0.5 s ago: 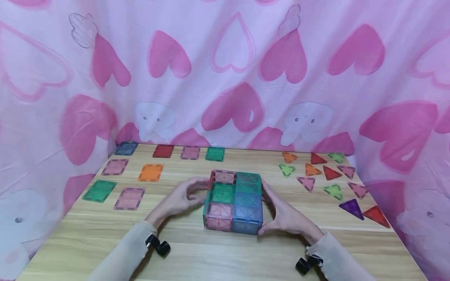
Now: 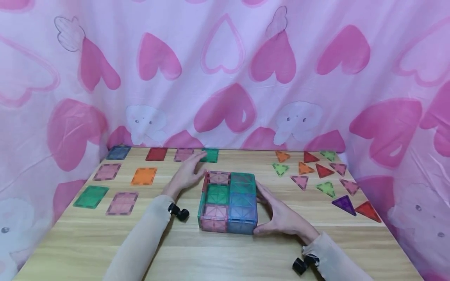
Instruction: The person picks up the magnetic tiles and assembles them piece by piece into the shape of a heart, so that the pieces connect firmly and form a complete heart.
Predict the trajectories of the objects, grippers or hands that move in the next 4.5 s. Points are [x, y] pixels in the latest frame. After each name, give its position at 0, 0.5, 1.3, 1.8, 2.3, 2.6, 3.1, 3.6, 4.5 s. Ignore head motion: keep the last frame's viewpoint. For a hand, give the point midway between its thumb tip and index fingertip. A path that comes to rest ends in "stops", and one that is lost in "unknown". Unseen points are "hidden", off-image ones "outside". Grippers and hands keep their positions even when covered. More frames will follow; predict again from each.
green square tile: [210, 155] [208, 163] [203, 156] [212, 176] [217, 179] stops
pink square tile: [184, 155] [184, 155] [184, 155] [184, 155] [184, 155] [184, 155] [186, 165] [186, 166] [214, 202]
left hand: [206, 163] [206, 169] [202, 158] [211, 176] [204, 162] [187, 161] [187, 171] [184, 166] [215, 206]

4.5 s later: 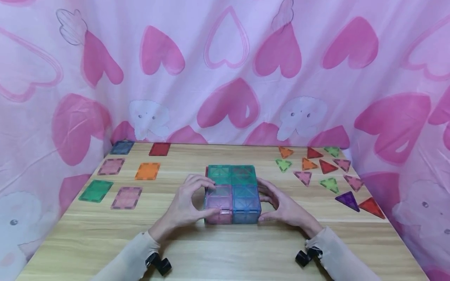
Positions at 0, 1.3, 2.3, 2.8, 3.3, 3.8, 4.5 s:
multicolored magnetic tile box: [232, 194] [214, 180] [197, 160] stops
blue square tile: [246, 197] [228, 183] [208, 160] stops
green square tile: [219, 175] [204, 163] [189, 144] stops
pink square tile: [219, 197] [202, 183] [186, 160] stops
light green triangle tile: [283, 165] [283, 165] [283, 165] [282, 164] [266, 175] [248, 192] [248, 192]
left hand: [218, 201] [200, 183] [182, 166] [182, 165] [181, 165] [172, 158] [240, 191]
right hand: [258, 199] [234, 185] [223, 169] [280, 171] [269, 187] [281, 186] [301, 185]

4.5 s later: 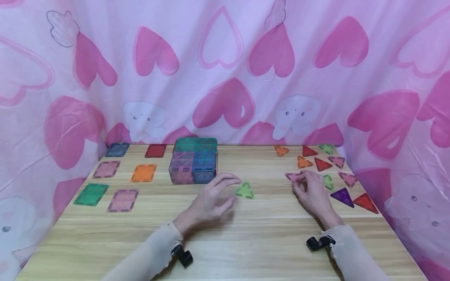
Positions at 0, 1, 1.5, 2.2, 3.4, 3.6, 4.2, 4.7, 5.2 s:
light green triangle tile: [245, 191] [239, 197] [235, 195] [232, 196] [232, 196] [232, 196] [232, 196] [250, 194] [261, 178]
pink triangle tile: [293, 178] [290, 181] [254, 191] [245, 196] [245, 195] [245, 194] [245, 195] [263, 193] [270, 181]
purple triangle tile: [342, 196] [342, 196] [342, 196] [342, 196] [290, 202] [284, 200] [258, 196] [279, 197] [278, 190]
left hand: [237, 190] [245, 201] [239, 201] stops
right hand: [297, 183] [288, 183] [254, 194] [306, 181] [289, 201] [282, 201] [250, 201] [269, 199] [272, 190]

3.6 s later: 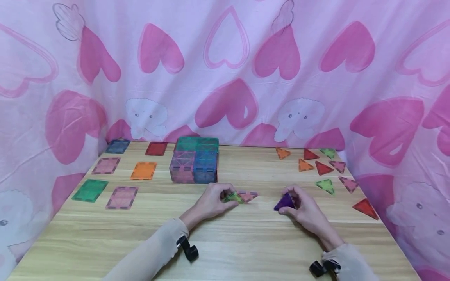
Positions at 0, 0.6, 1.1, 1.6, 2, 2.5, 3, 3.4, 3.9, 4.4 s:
light green triangle tile: [233, 197] [233, 197] [250, 196] [263, 180] [238, 159] [227, 151] stops
pink triangle tile: [246, 196] [246, 197] [265, 195] [271, 184] [245, 161] [234, 153] stops
purple triangle tile: [285, 203] [260, 198] [280, 200] [280, 192] [252, 168] [240, 159] stops
light green triangle tile: [326, 186] [326, 186] [326, 186] [326, 186] [326, 186] [326, 186] [326, 186] [326, 186] [324, 184] [287, 187]
right hand: [282, 204] [250, 203] [270, 201] [273, 193] [248, 169] [236, 160] [243, 162] [277, 177] [324, 191] [291, 194]

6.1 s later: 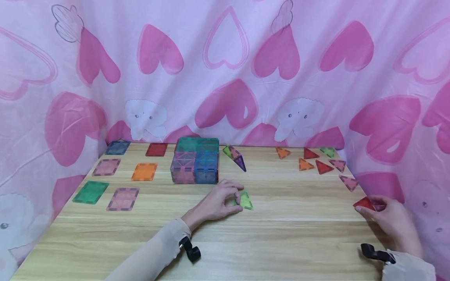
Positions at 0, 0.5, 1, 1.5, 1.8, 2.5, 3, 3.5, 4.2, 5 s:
light green triangle tile: [245, 201] [244, 203] [240, 198] [239, 196] [236, 195] [237, 196] [237, 196] [237, 195] [237, 195] [271, 190]
red triangle tile: [365, 205] [348, 206] [299, 194] [257, 190] [250, 194] [251, 194] [251, 194] [250, 194] [251, 193] [285, 191]
pink triangle tile: [349, 183] [349, 183] [349, 183] [349, 183] [349, 183] [348, 182] [347, 182] [335, 187] [272, 195] [299, 198]
left hand: [241, 208] [240, 211] [242, 198] stops
right hand: [369, 202] [352, 204] [299, 195] [257, 194] [249, 197] [330, 175] [347, 187] [337, 192] [270, 199] [291, 200]

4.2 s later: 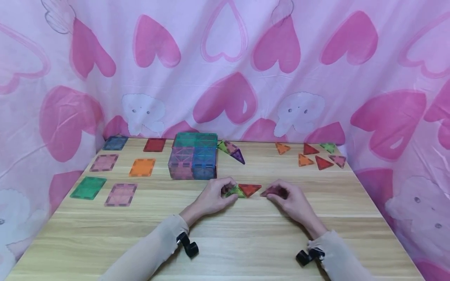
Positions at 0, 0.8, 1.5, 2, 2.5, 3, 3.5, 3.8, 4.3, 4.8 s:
light green triangle tile: [236, 191] [269, 186] [253, 153] [243, 144] stops
red triangle tile: [249, 189] [283, 187] [262, 155] [252, 146] stops
pink triangle tile: [270, 191] [298, 195] [270, 163] [257, 155] stops
orange triangle tile: [304, 160] [304, 160] [304, 160] [304, 160] [304, 160] [301, 163] [262, 185] [240, 194] [241, 195] [235, 193]
right hand: [268, 195] [290, 196] [267, 164] [256, 154] [279, 157] [303, 172] [264, 196] [247, 206] [304, 172] [318, 174]

